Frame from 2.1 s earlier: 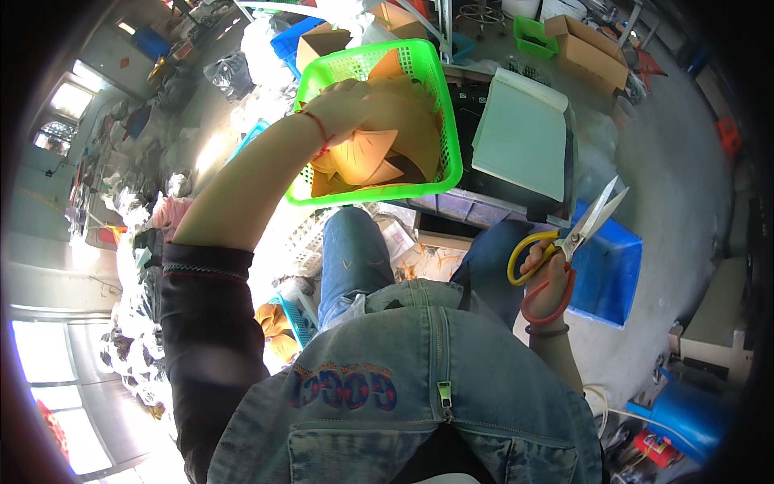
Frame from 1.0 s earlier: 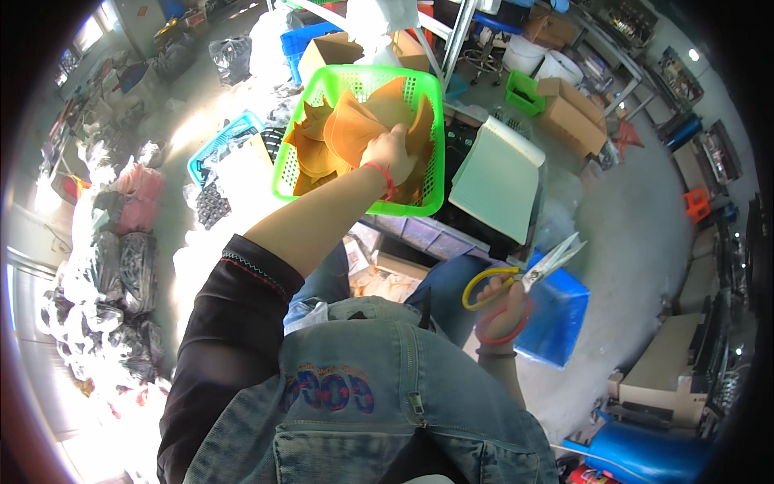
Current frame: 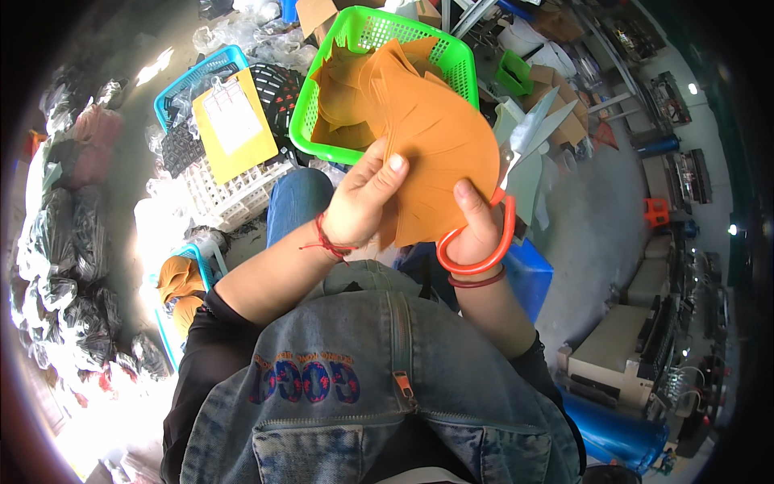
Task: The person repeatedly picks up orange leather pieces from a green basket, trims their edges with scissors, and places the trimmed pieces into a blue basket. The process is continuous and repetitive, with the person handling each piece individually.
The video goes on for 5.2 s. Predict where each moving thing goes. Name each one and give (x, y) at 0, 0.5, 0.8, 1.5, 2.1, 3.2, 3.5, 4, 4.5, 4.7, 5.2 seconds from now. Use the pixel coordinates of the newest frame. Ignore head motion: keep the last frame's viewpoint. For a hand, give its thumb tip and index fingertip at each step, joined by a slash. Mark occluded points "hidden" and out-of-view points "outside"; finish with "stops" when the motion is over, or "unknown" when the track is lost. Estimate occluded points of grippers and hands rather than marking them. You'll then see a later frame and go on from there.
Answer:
scissors with red and yellow handles: (505, 179) (495, 178) (475, 182) (454, 199) (482, 193) (507, 216) (529, 225) (575, 263) (567, 242) (531, 233) (449, 224)
stack of orange leather pieces: (438, 157) (431, 166) (416, 161) (382, 177) (414, 180) (447, 195) (475, 199) (539, 229) (516, 215) (472, 208) (275, 199)
orange leather piece: hidden hidden hidden hidden hidden (433, 184) (408, 182) (378, 225) (395, 212) hidden hidden
left hand: (402, 161)/(420, 130) (390, 195)/(382, 192) (337, 171)/(355, 153) (369, 202)/(363, 158) (367, 173)/(354, 145) (400, 181)/(390, 180) (382, 188)/(380, 186) (367, 215)/(370, 214) (401, 228)/(399, 227) (421, 217)/(433, 219) (275, 213)/(265, 190)
right hand: (471, 180)/(458, 134) (463, 171)/(449, 134) (424, 191)/(420, 150) (403, 213)/(404, 169) (432, 203)/(434, 165) (465, 232)/(464, 184) (493, 236)/(493, 206) (546, 263)/(547, 237) (531, 247)/(535, 217) (494, 243)/(495, 206) (405, 246)/(396, 215)

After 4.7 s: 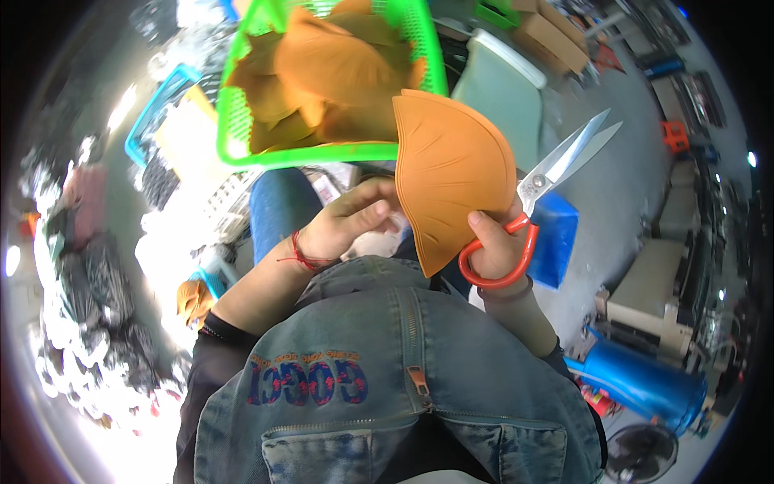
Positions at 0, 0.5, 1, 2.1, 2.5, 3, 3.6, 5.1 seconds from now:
scissors with red and yellow handles: (528, 197) (408, 212) (368, 199) (510, 225) (521, 184) (509, 196) (481, 198) (412, 236)
stack of orange leather pieces: (452, 173) (218, 229) (204, 331) stops
stack of orange leather pieces: (333, 63) hidden hidden (348, 72) (383, 50) (384, 145) (381, 180) (312, 280)
left hand: (384, 203)/(407, 196) (229, 239)/(217, 215) (209, 330)/(209, 336) (345, 75)/(350, 45) (369, 20)/(369, 21) (253, 113)/(261, 85) (357, 177)/(329, 145) (341, 246)/(359, 185)
right hand: (480, 219)/(476, 169) (364, 245)/(349, 209) (357, 235)/(345, 211) (485, 245)/(475, 215) (507, 206)/(478, 174) (456, 210)/(441, 165) (424, 236)/(412, 177) (435, 295)/(386, 228)

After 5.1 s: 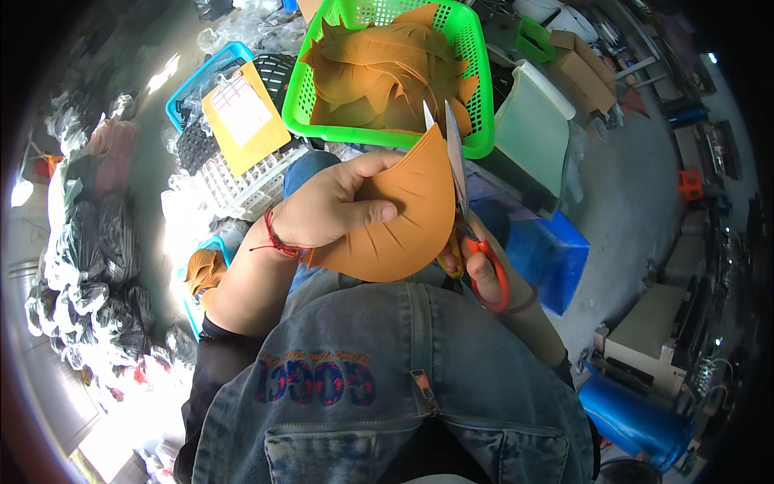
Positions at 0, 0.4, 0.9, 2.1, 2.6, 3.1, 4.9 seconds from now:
scissors with red and yellow handles: (461, 218) (474, 195) (425, 171) (483, 203) (507, 229) (506, 184) (508, 158)
stack of orange leather pieces: (397, 218) (410, 210) (387, 201) (214, 302) stops
stack of orange leather pieces: hidden hidden hidden hidden (419, 61) (442, 145) (444, 132)
left hand: (400, 214)/(421, 167) (394, 204)/(408, 150) (339, 232)/(337, 212) (227, 173)/(223, 159) (381, 59)/(410, 35) (416, 162)/(447, 136) (389, 46)/(384, 41)
right hand: (480, 265)/(434, 212) (492, 217)/(435, 192) (403, 194)/(401, 183) (451, 224)/(450, 206) (481, 251)/(485, 221) (507, 192)/(470, 184) (465, 165)/(477, 151)

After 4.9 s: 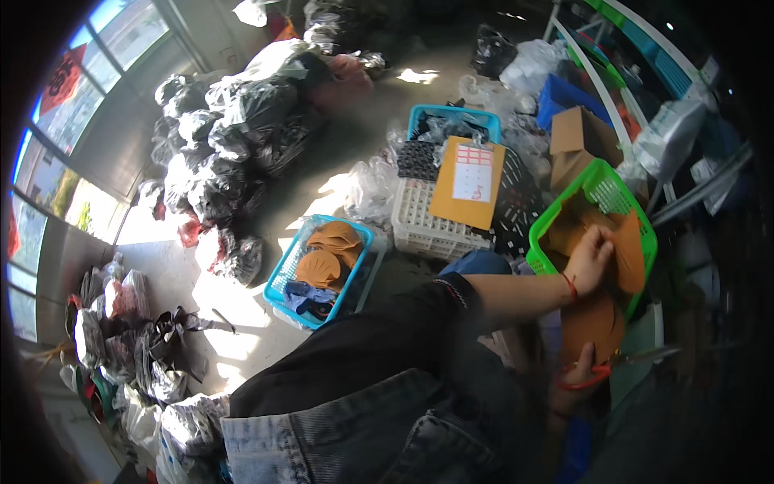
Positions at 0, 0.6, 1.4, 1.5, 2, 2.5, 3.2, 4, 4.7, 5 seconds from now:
scissors with red and yellow handles: (612, 359) (587, 377) (602, 372) (602, 373) (594, 368) (591, 363) (580, 336) (560, 330) (586, 372) (581, 387)
stack of orange leather pieces: (595, 317) (575, 322) (583, 314) (585, 311) (580, 325) (563, 329) (536, 293) (322, 269) (402, 260) (402, 260)
left hand: (611, 242)/(611, 236) (549, 319)/(550, 317) (538, 284)/(546, 276) (536, 265)/(546, 266) (551, 332)/(559, 304) (566, 318)/(586, 297) (529, 312)/(535, 278) (322, 275)/(298, 278) (417, 214)/(417, 199) (597, 252)/(618, 259)
right hand: (589, 346)/(598, 343) (562, 363)/(565, 351) (580, 358)/(592, 348) (581, 358)/(591, 351) (564, 358)/(585, 348) (562, 357)/(571, 339) (544, 331)/(576, 314) (532, 337)/(537, 329) (561, 376)/(576, 362) (562, 393)/(574, 373)

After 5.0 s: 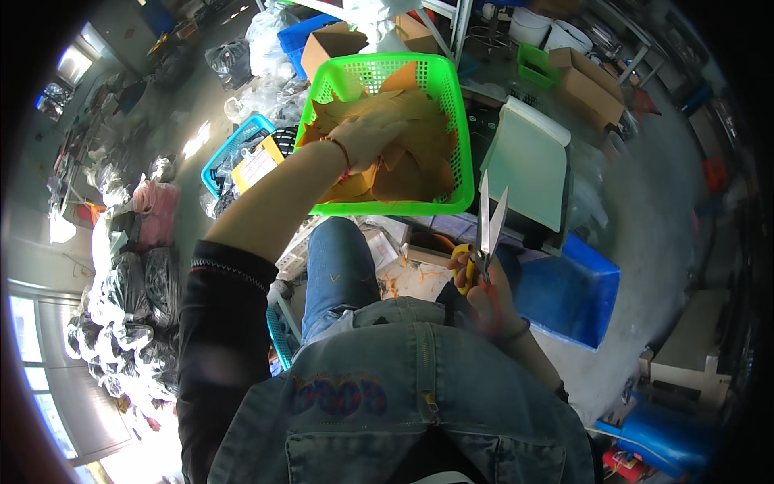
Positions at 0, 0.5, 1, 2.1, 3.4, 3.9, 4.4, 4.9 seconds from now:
scissors with red and yellow handles: (483, 261) (504, 241) (487, 228) (467, 248) (435, 230) (438, 262) (424, 265) (427, 270)
stack of orange leather pieces: (393, 139) (418, 148) (405, 206) (389, 222) (322, 222) (323, 225) (323, 229) (322, 233)
orange leather piece with rough edges: hidden hidden hidden (456, 195) (421, 171) (443, 200) stops
left hand: (377, 139)/(406, 120) (378, 167)/(391, 144) (384, 177)/(378, 150) (393, 241)/(397, 231) (321, 217)/(349, 216) (315, 250)/(328, 220) unknown
right hand: (464, 287)/(464, 256) (506, 255)/(472, 251) (458, 243)/(454, 236) (433, 265)/(445, 250) (434, 253)/(439, 215) (433, 310)/(420, 259) (430, 317)/(409, 266) (446, 318)/(412, 278)

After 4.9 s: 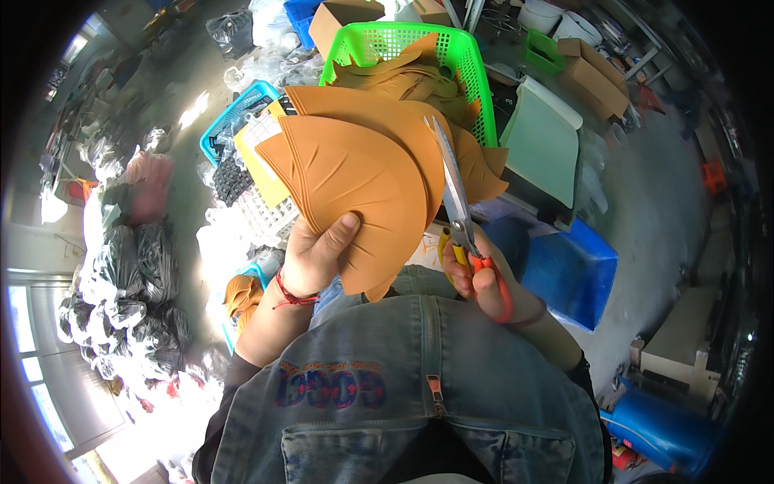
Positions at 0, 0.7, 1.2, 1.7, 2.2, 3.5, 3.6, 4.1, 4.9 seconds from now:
scissors with red and yellow handles: (463, 234) (479, 172) (403, 163) (411, 183) (519, 226) (530, 205) (531, 200) (524, 189) (464, 206)
stack of orange leather pieces: (357, 188) (407, 215) (239, 248) (240, 328) hidden hidden hidden (246, 318) (246, 318)
orange leather piece with rough edges: (474, 167) (402, 120) (402, 120) (402, 120) (402, 120) (455, 174) (453, 183) (438, 187) (397, 173)
left hand: (347, 222)/(362, 193) (385, 249)/(389, 198) (272, 259)/(253, 246) (262, 323)/(265, 341) (286, 184)/(275, 156) (433, 196)/(447, 184) (419, 206)/(436, 196) (381, 190)/(397, 180) (376, 202)/(393, 185)
right hand: (490, 282)/(441, 243) (445, 209)/(446, 172) (391, 194)/(386, 185) (401, 214)/(391, 201) (500, 261)/(487, 230) (517, 209)/(500, 203) (508, 210)/(502, 206) (487, 208)/(492, 190) (443, 212)/(441, 214)

